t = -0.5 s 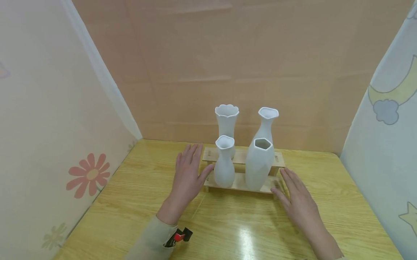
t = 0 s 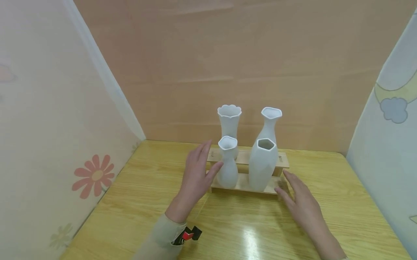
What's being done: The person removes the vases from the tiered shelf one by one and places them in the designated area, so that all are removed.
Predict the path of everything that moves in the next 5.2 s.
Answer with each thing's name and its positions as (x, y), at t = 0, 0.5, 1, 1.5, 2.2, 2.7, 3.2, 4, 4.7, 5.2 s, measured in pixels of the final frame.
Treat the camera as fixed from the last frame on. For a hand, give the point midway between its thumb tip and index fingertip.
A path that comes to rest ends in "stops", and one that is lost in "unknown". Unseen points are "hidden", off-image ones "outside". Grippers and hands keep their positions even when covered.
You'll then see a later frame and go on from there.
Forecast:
small white narrow-necked vase: (228, 164) (228, 164) (228, 164) (228, 164) (229, 164) (228, 164) (228, 164) (224, 163) (199, 155) (189, 149)
left hand: (220, 153) (225, 150) (228, 150) (230, 153) (232, 155) (232, 156) (233, 157) (227, 156) (200, 147) (189, 142)

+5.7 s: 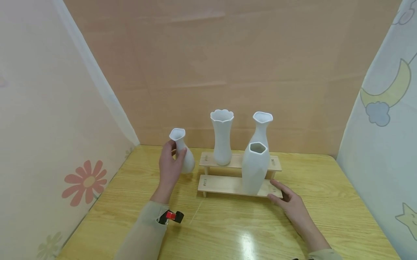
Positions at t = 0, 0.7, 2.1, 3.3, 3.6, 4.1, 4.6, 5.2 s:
left hand: (183, 145) (186, 144) (188, 144) (177, 137) (183, 137) (203, 140) (234, 145) (256, 151)

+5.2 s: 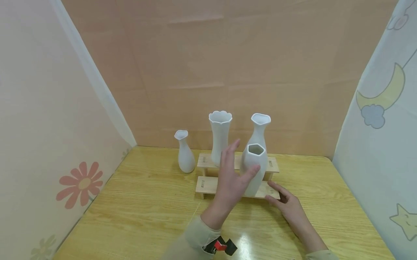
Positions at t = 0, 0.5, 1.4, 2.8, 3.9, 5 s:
white faceted vase with pentagonal mouth: (253, 170) (253, 170) (253, 169) (236, 172) (173, 162) (162, 151)
left hand: (254, 152) (258, 158) (260, 159) (243, 162) (172, 152) (159, 140)

